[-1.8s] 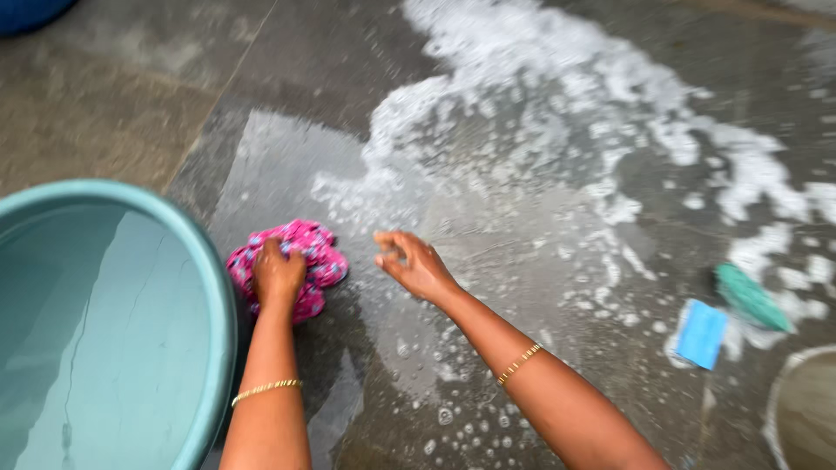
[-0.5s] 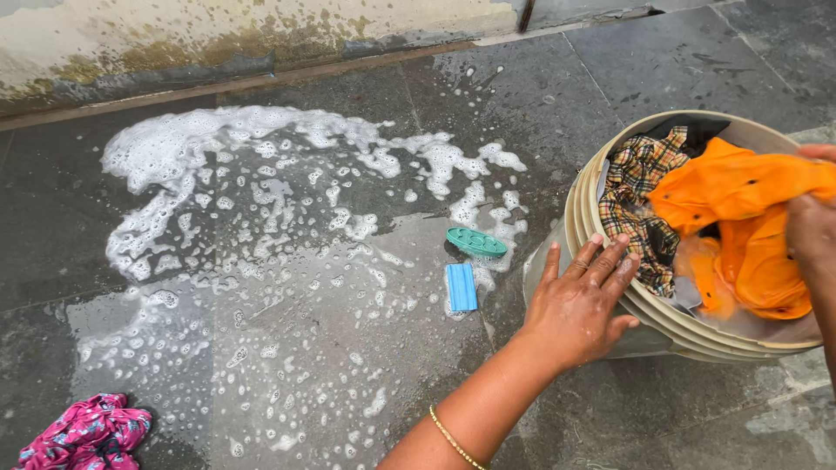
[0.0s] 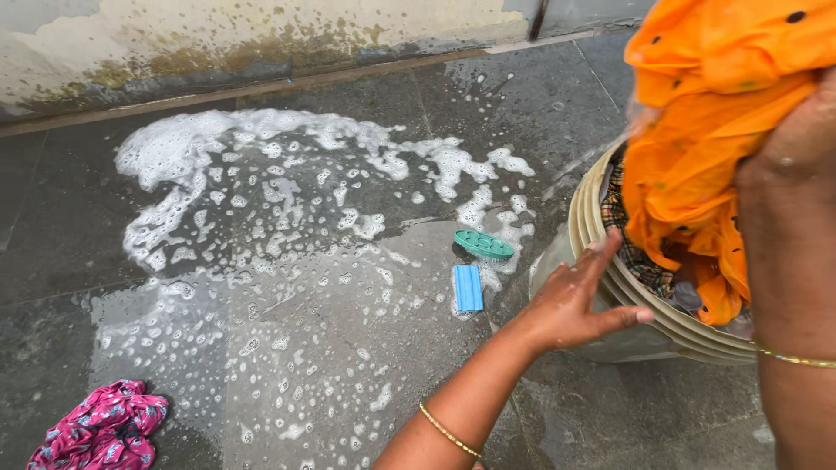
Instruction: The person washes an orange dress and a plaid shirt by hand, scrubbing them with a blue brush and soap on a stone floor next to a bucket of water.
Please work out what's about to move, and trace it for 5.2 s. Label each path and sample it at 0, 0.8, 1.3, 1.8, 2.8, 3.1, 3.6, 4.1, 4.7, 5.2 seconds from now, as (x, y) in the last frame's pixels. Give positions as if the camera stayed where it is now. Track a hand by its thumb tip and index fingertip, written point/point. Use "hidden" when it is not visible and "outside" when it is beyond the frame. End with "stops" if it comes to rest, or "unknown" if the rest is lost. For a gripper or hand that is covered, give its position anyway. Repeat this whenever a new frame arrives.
orange dotted garment: (699, 131) (294, 260) (276, 272) (280, 311) (296, 280) (300, 272) (320, 273) (283, 303) (330, 321) (307, 258)
left hand: (642, 319)/(609, 227) (207, 350)/(180, 328) (199, 428)/(183, 422) (310, 357)/(312, 335) unknown
right hand: (825, 72)/(814, 64) (389, 225)/(390, 215) (326, 310)/(314, 284) (344, 348)/(338, 332) unknown

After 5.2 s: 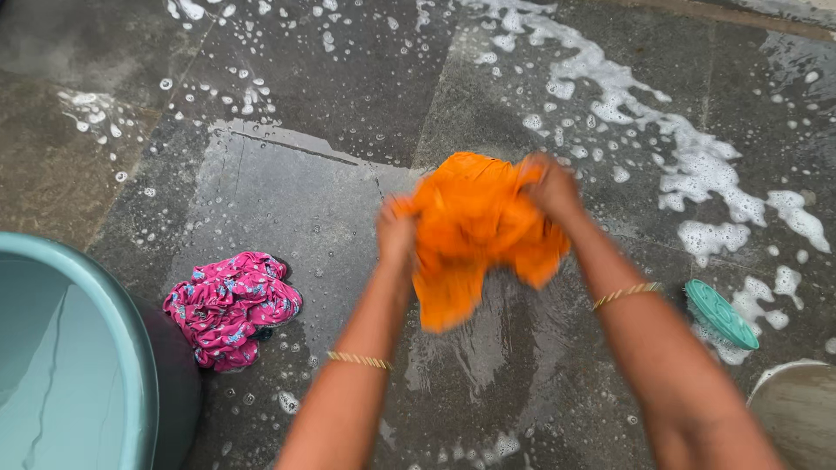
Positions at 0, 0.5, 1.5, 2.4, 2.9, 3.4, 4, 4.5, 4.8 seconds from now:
orange dotted garment: (477, 228) (465, 84) (479, 214) (476, 248) (459, 260) (456, 271) (419, 309) (393, 306) (378, 312)
blue soap bar: (683, 399) (683, 399) (536, 339) (499, 311) (492, 285) (505, 412) (464, 329) (419, 305) (462, 310)
left hand: (415, 207)/(413, 202) (212, 133)/(207, 128) (434, 418)/(427, 411) (358, 430)/(347, 427) (339, 431)/(339, 418) (494, 375)/(486, 353) (386, 459)/(388, 453) (345, 456)/(345, 443) (422, 387)/(417, 362)
right hand: (520, 186)/(532, 162) (765, 85)/(775, 77) (527, 334)/(538, 312) (492, 312)/(494, 290) (481, 296)/(484, 266) (510, 419)/(497, 387) (470, 335)/(461, 311) (420, 319)/(406, 295) (461, 320)/(459, 288)

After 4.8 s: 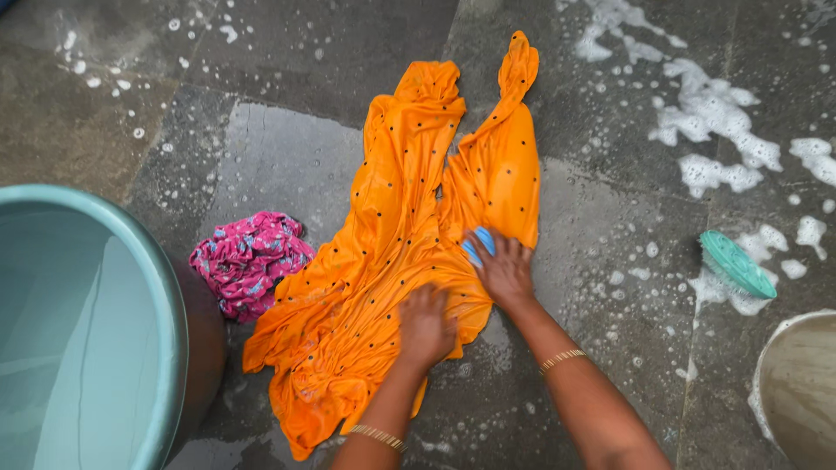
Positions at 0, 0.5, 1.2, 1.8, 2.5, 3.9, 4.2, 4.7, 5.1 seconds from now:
orange dotted garment: (398, 255) (403, 283) (406, 286) (477, 298) (540, 312) (481, 341) (470, 346) (457, 345) (440, 348)
blue soap bar: (478, 244) (438, 313) (514, 213) (424, 307) (473, 284) (602, 242) (491, 258) (484, 290) (468, 313)
left hand: (441, 323)/(436, 300) (410, 420)/(411, 412) (444, 440)/(443, 434) (507, 399)/(511, 382) (416, 357)/(413, 356) (395, 322)/(396, 302) (376, 351)/(379, 335) (413, 348)/(416, 335) (402, 349)/(400, 338)
right hand: (478, 265)/(476, 233) (449, 322)/(432, 307) (504, 241)/(504, 216) (439, 310)/(428, 292) (490, 291)/(479, 273) (570, 257)/(585, 230) (490, 277)/(484, 255) (493, 306)/(484, 285) (473, 328)/(468, 308)

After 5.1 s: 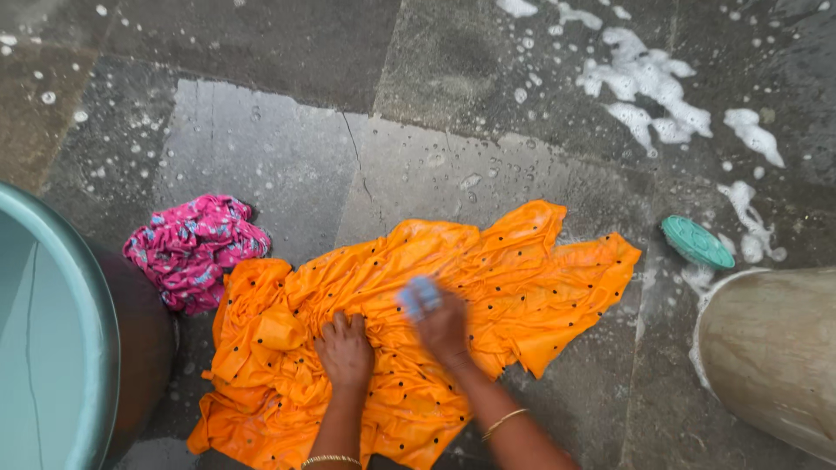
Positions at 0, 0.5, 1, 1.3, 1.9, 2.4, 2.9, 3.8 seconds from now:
orange dotted garment: (392, 333) (395, 328) (394, 327) (391, 321) (384, 235) (466, 148) (482, 157) (464, 163)
blue soap bar: (419, 298) (531, 250) (625, 262) (647, 318) (647, 318) (647, 318) (651, 306) (436, 255)
left hand: (353, 336)/(351, 325) (339, 332)/(335, 324) (340, 329)/(338, 324) (270, 285)/(262, 272) (124, 88)/(112, 76) (364, 315)/(351, 284) (385, 264)/(388, 241) (326, 333)/(312, 329)
right hand: (425, 312)/(419, 293) (507, 262)/(523, 252) (597, 271)/(617, 248) (528, 245)/(566, 229) (619, 34)/(610, 31) (719, 120)/(731, 139) (621, 300)/(644, 273) (503, 209)/(510, 187)

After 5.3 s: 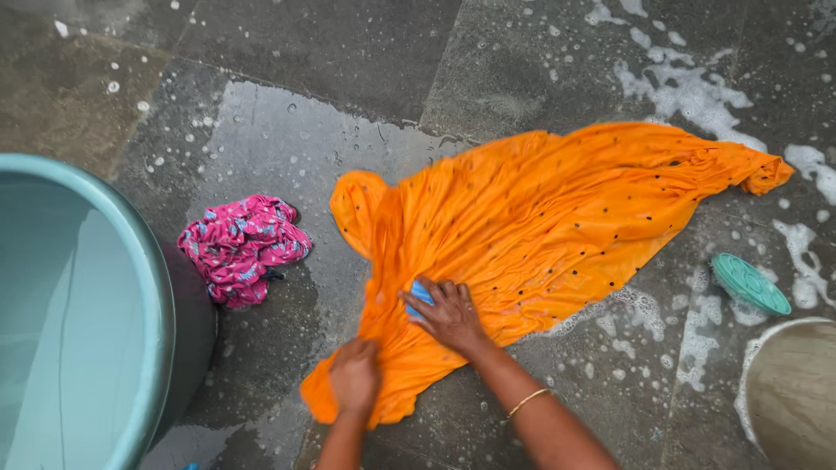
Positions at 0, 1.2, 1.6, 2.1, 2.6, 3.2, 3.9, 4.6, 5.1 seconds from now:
orange dotted garment: (509, 242) (529, 295) (490, 325) (452, 319) (420, 326) (408, 326) (402, 330) (406, 301) (409, 331)
blue soap bar: (419, 298) (481, 263) (615, 230) (564, 238) (524, 275) (593, 235) (556, 227) (392, 315) (698, 296)
left hand: (372, 354)/(374, 350) (426, 309)/(421, 299) (340, 330)/(325, 340) (343, 353)/(335, 341) (340, 344)/(336, 335) (389, 347)/(377, 350) (370, 347)/(360, 363) (373, 344)/(363, 354) (367, 347)/(357, 355)
right hand: (430, 309)/(424, 286) (471, 266)/(473, 259) (572, 241)/(582, 217) (548, 249)/(549, 231) (513, 289)/(509, 272) (572, 245)/(587, 223) (537, 237)/(551, 211) (391, 334)/(387, 311) (628, 270)/(648, 251)

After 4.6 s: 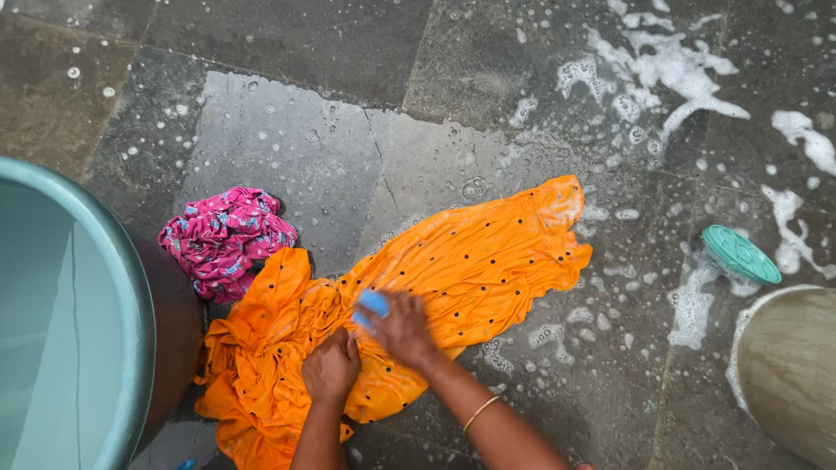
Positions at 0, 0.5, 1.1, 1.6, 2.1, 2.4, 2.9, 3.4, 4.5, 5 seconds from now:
orange dotted garment: (385, 294) (389, 324) (392, 298) (528, 161) (525, 172) (516, 181) (505, 185) (485, 131) (497, 145) (489, 147)
blue soap bar: (370, 308) (670, 281) (681, 267) stops
green scrub brush: (741, 253) (741, 253) (741, 253) (722, 238) (637, 249) (553, 306) (520, 269) (550, 87) (535, 149) (545, 140)
left hand: (352, 338)/(343, 348) (346, 341)/(337, 349) (328, 246)/(316, 244) (415, 230)/(410, 202) (354, 292)/(345, 271) (389, 300)/(381, 284) (392, 276)/(384, 255) (418, 224)/(406, 189) (433, 316)/(385, 268) (423, 321)/(374, 274)
right hand: (370, 327)/(365, 305) (604, 257)/(623, 237) (540, 194)/(520, 176) (709, 252)/(743, 225) (597, 241)/(645, 221) (530, 274)/(560, 264) (499, 267)/(533, 229) (546, 113)/(573, 75) (513, 181)/(524, 154) (518, 174)/(527, 150)

